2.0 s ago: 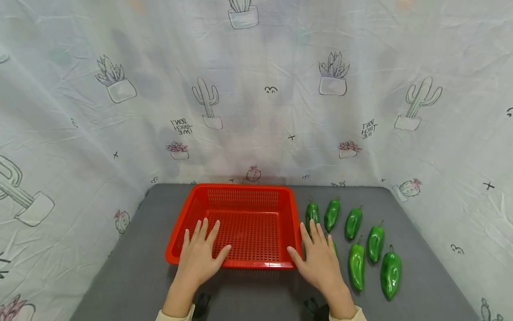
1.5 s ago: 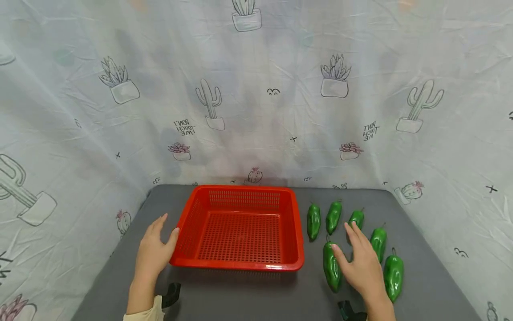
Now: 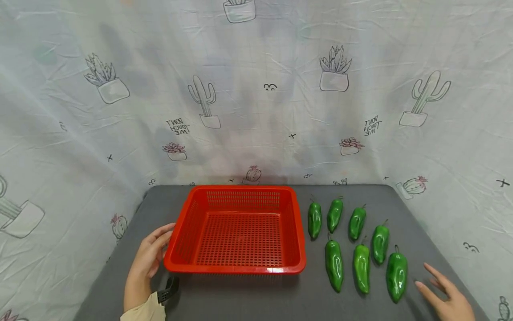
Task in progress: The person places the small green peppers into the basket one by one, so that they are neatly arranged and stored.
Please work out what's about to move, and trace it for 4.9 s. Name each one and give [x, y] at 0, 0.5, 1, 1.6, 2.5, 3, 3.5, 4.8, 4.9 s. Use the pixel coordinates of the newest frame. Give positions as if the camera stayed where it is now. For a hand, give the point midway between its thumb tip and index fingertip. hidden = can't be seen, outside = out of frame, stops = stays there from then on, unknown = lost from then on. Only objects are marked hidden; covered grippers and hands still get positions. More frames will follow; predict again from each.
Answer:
green pepper: [397, 275] [397, 275] [397, 275] [396, 277] [395, 275] [395, 275] [399, 275] [364, 227] [356, 224]
right hand: [423, 274] [404, 268] [395, 265] [392, 265] [387, 263] [386, 263] [388, 262] [360, 218] [352, 215]

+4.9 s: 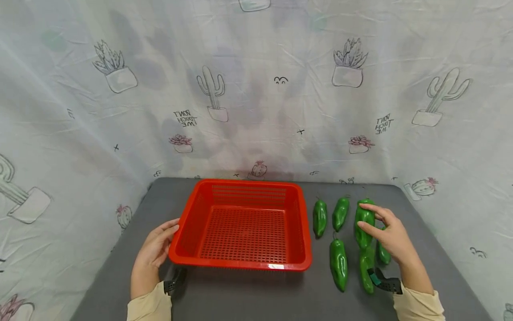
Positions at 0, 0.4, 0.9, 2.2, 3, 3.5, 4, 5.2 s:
green pepper: [365, 224] [338, 211] [312, 204] [254, 202] [224, 217] [216, 223] [214, 227] [209, 232]
right hand: [361, 215] [332, 205] [305, 196] [246, 194] [214, 208] [206, 216] [203, 220] [199, 225]

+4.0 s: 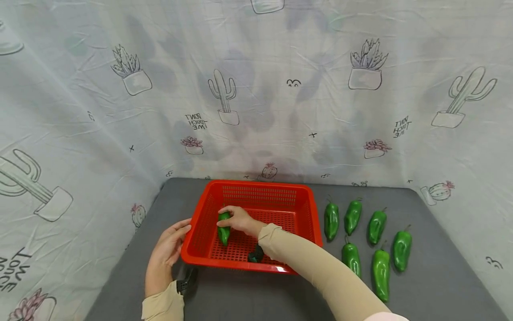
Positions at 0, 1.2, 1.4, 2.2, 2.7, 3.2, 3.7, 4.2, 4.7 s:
right hand: [214, 221] [210, 225] [210, 224] [217, 212] [231, 196] [249, 184] [274, 184] [325, 194] [386, 215]

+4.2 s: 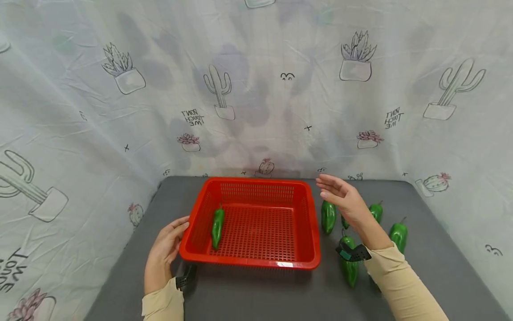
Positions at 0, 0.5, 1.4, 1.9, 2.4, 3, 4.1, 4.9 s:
green pepper: [398, 236] [398, 236] [398, 236] [394, 239] [392, 238] [394, 238] [383, 205] [337, 189]
right hand: [321, 186] [381, 204] [399, 231] [392, 232] [388, 230] [390, 228] [383, 196] [335, 181]

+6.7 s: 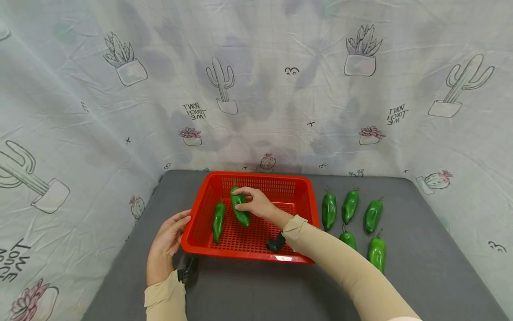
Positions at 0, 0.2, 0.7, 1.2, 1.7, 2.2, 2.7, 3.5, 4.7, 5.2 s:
green pepper: [240, 207] [237, 212] [235, 219] [234, 221] [233, 222] [232, 222] [237, 226] stops
right hand: [230, 202] [227, 208] [224, 214] [223, 217] [223, 218] [222, 216] [229, 201] [261, 169] [380, 222] [389, 248]

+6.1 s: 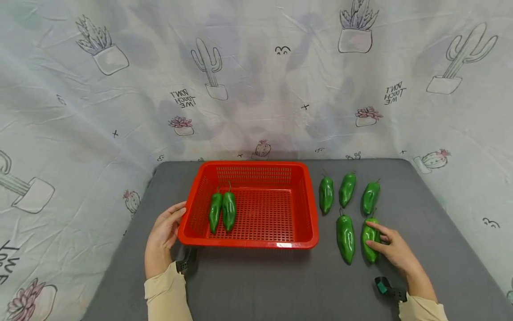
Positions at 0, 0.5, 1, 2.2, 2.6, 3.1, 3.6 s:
light green pepper: [370, 240] [368, 240] [372, 241] [349, 210] [326, 196] [294, 183] [264, 181]
right hand: [365, 234] [364, 233] [369, 231] [347, 199] [326, 185] [291, 173] [257, 172]

